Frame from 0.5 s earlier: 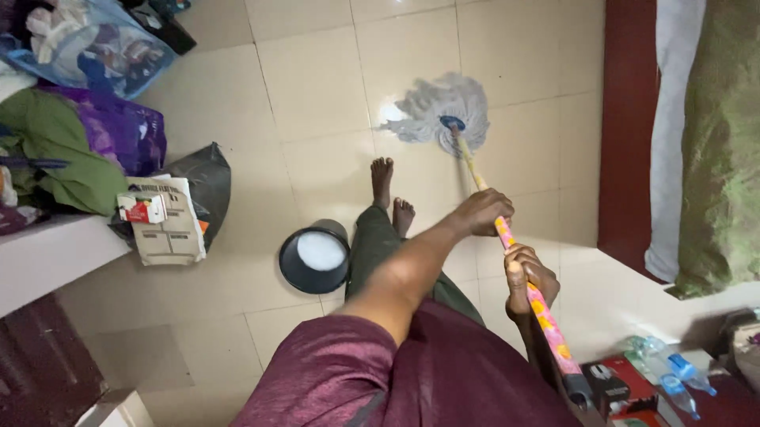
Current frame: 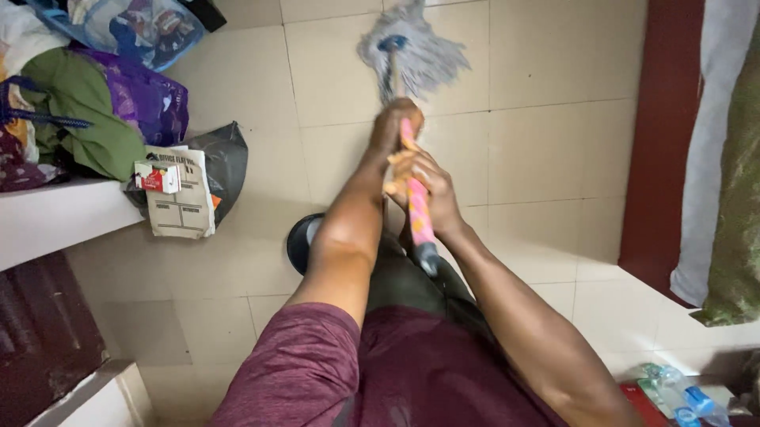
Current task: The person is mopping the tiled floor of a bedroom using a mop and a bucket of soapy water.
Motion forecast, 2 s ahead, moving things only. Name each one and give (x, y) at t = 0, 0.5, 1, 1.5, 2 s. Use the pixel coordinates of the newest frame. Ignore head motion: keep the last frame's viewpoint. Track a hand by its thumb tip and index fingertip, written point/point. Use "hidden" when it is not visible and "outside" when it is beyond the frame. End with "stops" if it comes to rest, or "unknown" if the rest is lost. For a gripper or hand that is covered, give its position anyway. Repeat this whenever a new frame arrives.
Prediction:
string mop with pink patterned handle: (405, 125) (377, 214) (333, 188) (363, 250) (383, 274)
left hand: (415, 115)/(410, 126) (397, 200)/(399, 212) (365, 182)/(361, 188) (408, 254)/(401, 261) (423, 289)/(415, 285)
right hand: (387, 185)/(402, 183) (404, 277)/(418, 294) (325, 256)/(341, 271) (404, 330)/(411, 346) (392, 371)/(408, 386)

